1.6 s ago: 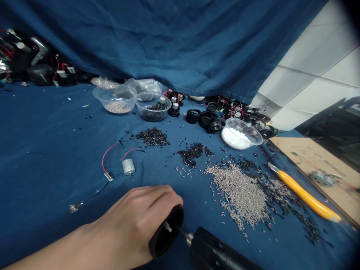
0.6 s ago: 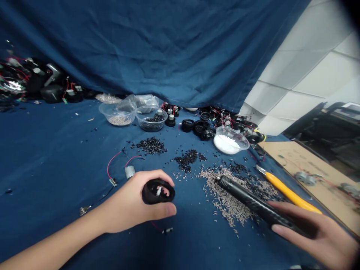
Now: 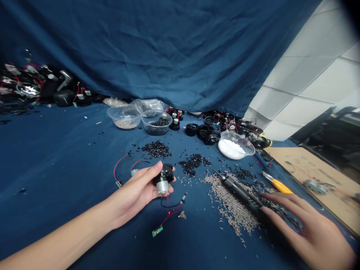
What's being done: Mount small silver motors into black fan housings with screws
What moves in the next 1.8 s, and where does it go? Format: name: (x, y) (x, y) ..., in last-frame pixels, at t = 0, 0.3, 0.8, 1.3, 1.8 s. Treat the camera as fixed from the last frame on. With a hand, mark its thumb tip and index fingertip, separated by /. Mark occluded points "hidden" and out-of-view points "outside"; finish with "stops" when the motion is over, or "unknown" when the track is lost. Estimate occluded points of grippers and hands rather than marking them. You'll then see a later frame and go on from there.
black fan housing with mounted motor: (164, 175) (166, 176) (166, 177) (163, 188) (173, 176)
left hand: (163, 160)/(173, 171) (163, 166)/(173, 166) (176, 173)/(175, 161) (178, 201)/(175, 168) (176, 183)/(180, 172)
right hand: (265, 214)/(261, 199) (177, 197)/(169, 193) (166, 186)/(169, 198) (168, 203)/(172, 201) (180, 185)/(170, 207)

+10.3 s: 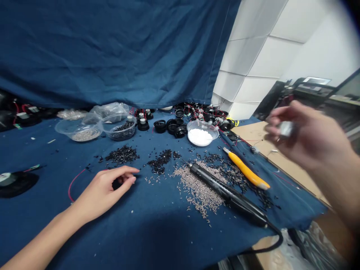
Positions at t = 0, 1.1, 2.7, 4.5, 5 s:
round black fan housing: hidden hidden (139, 209) (80, 218) (80, 218)
small silver motor with wires: (286, 129) (170, 224) hidden hidden (131, 219)
left hand: (136, 179)/(139, 175) (109, 191)/(110, 178) (131, 200)/(150, 191) unknown
right hand: (288, 103)/(266, 117) (166, 233)/(159, 215) (209, 245)/(229, 257) (185, 130)/(187, 132) (190, 133)/(193, 134)

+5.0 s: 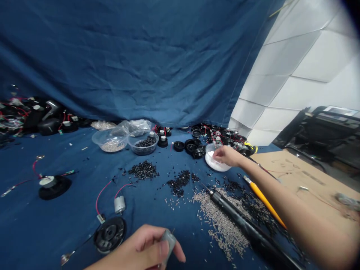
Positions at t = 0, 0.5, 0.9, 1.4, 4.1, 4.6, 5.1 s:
small silver motor with wires: (166, 246) (166, 247) (170, 259) (170, 264) outside outside outside
tiny white plastic gear: hidden (186, 231) (185, 248) (184, 256) hidden hidden hidden
left hand: (172, 238)/(181, 258) (174, 259)/(169, 257) (176, 268)/(171, 259) outside/(168, 267) outside outside outside
right hand: (211, 156)/(214, 157) (187, 233)/(187, 243) (185, 248)/(185, 262) (189, 251)/outside outside (193, 237)/(188, 249) (181, 244)/(182, 266)

